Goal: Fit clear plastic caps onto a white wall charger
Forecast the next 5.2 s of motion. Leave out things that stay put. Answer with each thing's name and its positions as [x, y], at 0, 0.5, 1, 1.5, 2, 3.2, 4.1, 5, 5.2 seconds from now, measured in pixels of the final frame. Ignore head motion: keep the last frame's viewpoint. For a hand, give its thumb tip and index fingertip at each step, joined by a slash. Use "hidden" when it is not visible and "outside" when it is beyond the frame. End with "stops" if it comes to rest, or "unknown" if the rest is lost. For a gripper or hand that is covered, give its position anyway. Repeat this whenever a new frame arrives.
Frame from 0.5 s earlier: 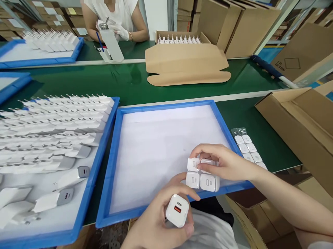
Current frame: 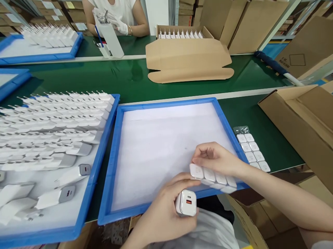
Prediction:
white wall charger: [186, 203] [184, 191] [185, 196] [189, 197] [190, 189] [181, 195] [185, 202] [185, 206] [186, 207]
clear sheet of square caps: [212, 177] [204, 184] [212, 180] [204, 169] [206, 162] [200, 160] stops
square charger cap: hidden hidden hidden hidden [206, 147] [201, 184] [185, 201] [185, 206] [185, 206]
left hand: [190, 211]/[203, 182] [192, 197]/[196, 174] [198, 202]/[201, 177] [196, 200]/[204, 172] [199, 194]/[207, 171] [189, 207]/[189, 185] [184, 222]/[196, 187] [186, 227]/[195, 197] [185, 227]/[195, 196]
right hand: [190, 164]/[194, 169] [203, 176]/[191, 169] [217, 179]/[194, 168] [198, 175]/[191, 169] [205, 141]/[207, 147] [210, 191]/[206, 188] [196, 208]/[189, 203] [195, 212]/[187, 210] [194, 213]/[186, 211]

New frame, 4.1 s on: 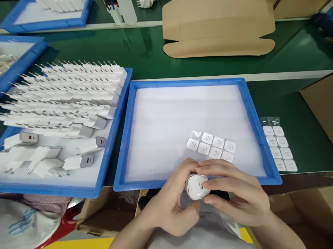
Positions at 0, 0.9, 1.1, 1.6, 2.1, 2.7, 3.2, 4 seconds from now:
white wall charger: [197, 187] [197, 190] [197, 191] [198, 191] [200, 196] [205, 193] [194, 190] [133, 94]
square charger cap: [198, 186] [197, 190] [198, 191] [199, 191] [200, 196] [206, 193] [194, 189] hidden
left hand: [193, 204]/[213, 174] [195, 209]/[209, 184] [194, 209]/[209, 183] [199, 213]/[211, 183] [202, 208]/[211, 190] [198, 181]/[213, 189] [210, 195]/[206, 183] [76, 186]/[76, 165]
right hand: [210, 195]/[204, 190] [208, 198]/[199, 195] [207, 199]/[198, 195] [210, 198]/[199, 196] [214, 208]/[210, 187] [212, 196]/[207, 197] [203, 193]/[201, 176] [137, 97]/[132, 89]

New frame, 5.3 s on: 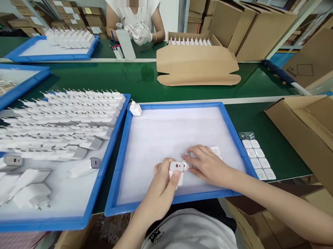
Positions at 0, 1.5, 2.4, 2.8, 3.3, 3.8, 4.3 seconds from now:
clear sheet of square caps: [202, 158] [205, 164] [197, 168] [190, 158] [194, 159] stops
white wall charger: [176, 172] [179, 174] [173, 183] [163, 180] [180, 176] [183, 180] [180, 181]
square charger cap: hidden hidden hidden hidden hidden [201, 172] [202, 163]
left hand: [177, 167]/[180, 168] [181, 166]/[186, 167] [167, 174]/[179, 169] [156, 170]/[170, 168] [181, 167]/[186, 163] [186, 182]/[187, 170] [184, 184]/[184, 175]
right hand: [189, 168]/[182, 158] [204, 183]/[206, 191] [208, 177]/[201, 181] [195, 175]/[187, 180] [196, 180]/[198, 184] [201, 177]/[197, 170] [205, 171]/[204, 166]

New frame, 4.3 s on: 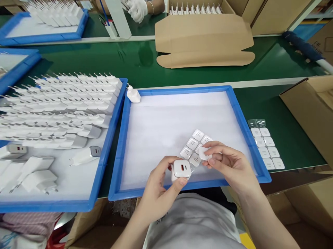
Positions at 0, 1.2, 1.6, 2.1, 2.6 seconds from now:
white wall charger: [181, 171] [186, 190] [186, 192] [184, 193] [182, 191]
square charger cap: [204, 153] [216, 171] [217, 156] [215, 157] [214, 159]
left hand: [185, 174]/[184, 165] [195, 200]/[196, 181] [194, 206]/[197, 183] [196, 214]/[197, 186] [194, 188]/[196, 183]
right hand: [208, 161]/[206, 156] [219, 179]/[218, 168] [221, 164]/[218, 155] [219, 165]/[216, 156] [219, 166]/[215, 158]

